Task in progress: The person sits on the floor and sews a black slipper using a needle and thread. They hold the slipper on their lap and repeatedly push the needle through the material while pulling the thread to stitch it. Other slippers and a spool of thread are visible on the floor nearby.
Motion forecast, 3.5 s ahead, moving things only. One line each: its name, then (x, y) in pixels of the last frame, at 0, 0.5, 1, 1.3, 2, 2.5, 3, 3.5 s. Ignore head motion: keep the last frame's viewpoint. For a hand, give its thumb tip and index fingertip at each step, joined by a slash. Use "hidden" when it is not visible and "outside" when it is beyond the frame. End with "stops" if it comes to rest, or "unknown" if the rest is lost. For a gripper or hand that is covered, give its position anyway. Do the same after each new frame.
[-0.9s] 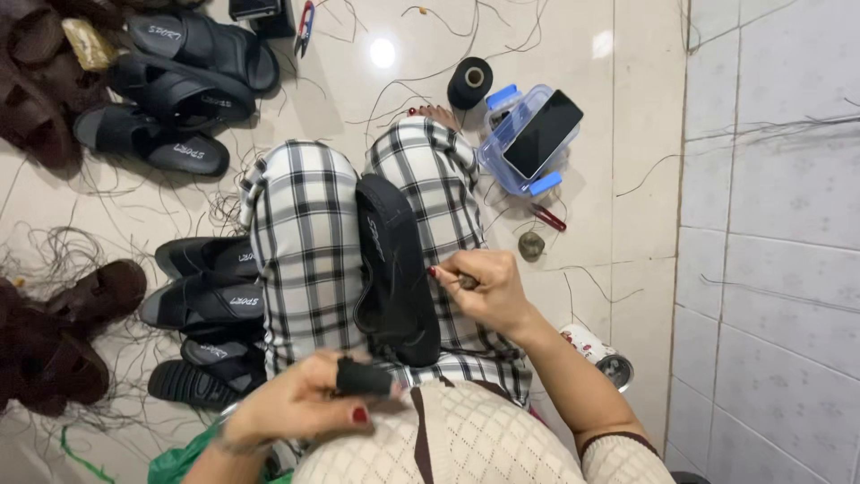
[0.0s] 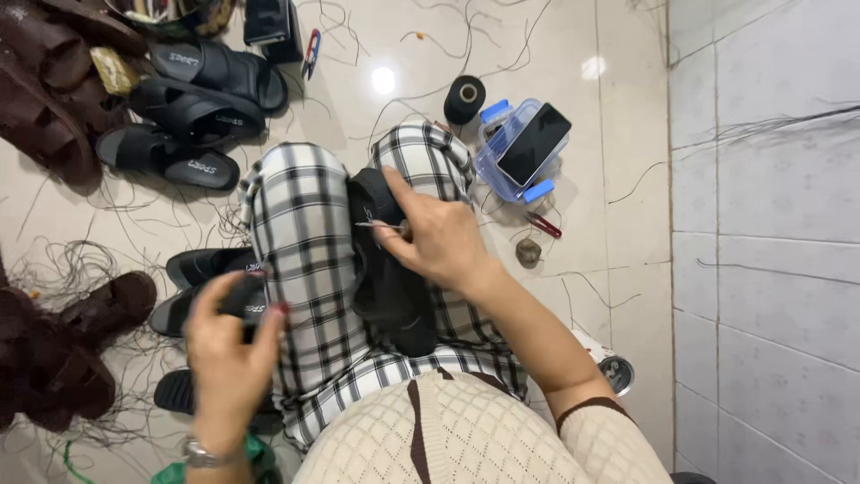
black slipper: (391, 266) (410, 265) (373, 271) (376, 252) (383, 251) (382, 249) (379, 239) (385, 236)
sewing awl needle with handle: (394, 227) (491, 216) (392, 228) (406, 239) (444, 268) (439, 266) (433, 267) (427, 268)
left hand: (278, 309)/(256, 323) (382, 346)/(360, 344) (281, 336)/(268, 359) (405, 336)/(366, 323) (394, 302)/(349, 327) (398, 307)/(359, 329) (413, 301)/(389, 326) (412, 302)/(391, 323)
right hand: (378, 228)/(392, 167) (458, 225)/(454, 172) (375, 237)/(375, 175) (445, 277)/(415, 247) (442, 282)/(404, 264) (443, 278)/(402, 266) (455, 291)/(409, 266) (433, 281)/(400, 271)

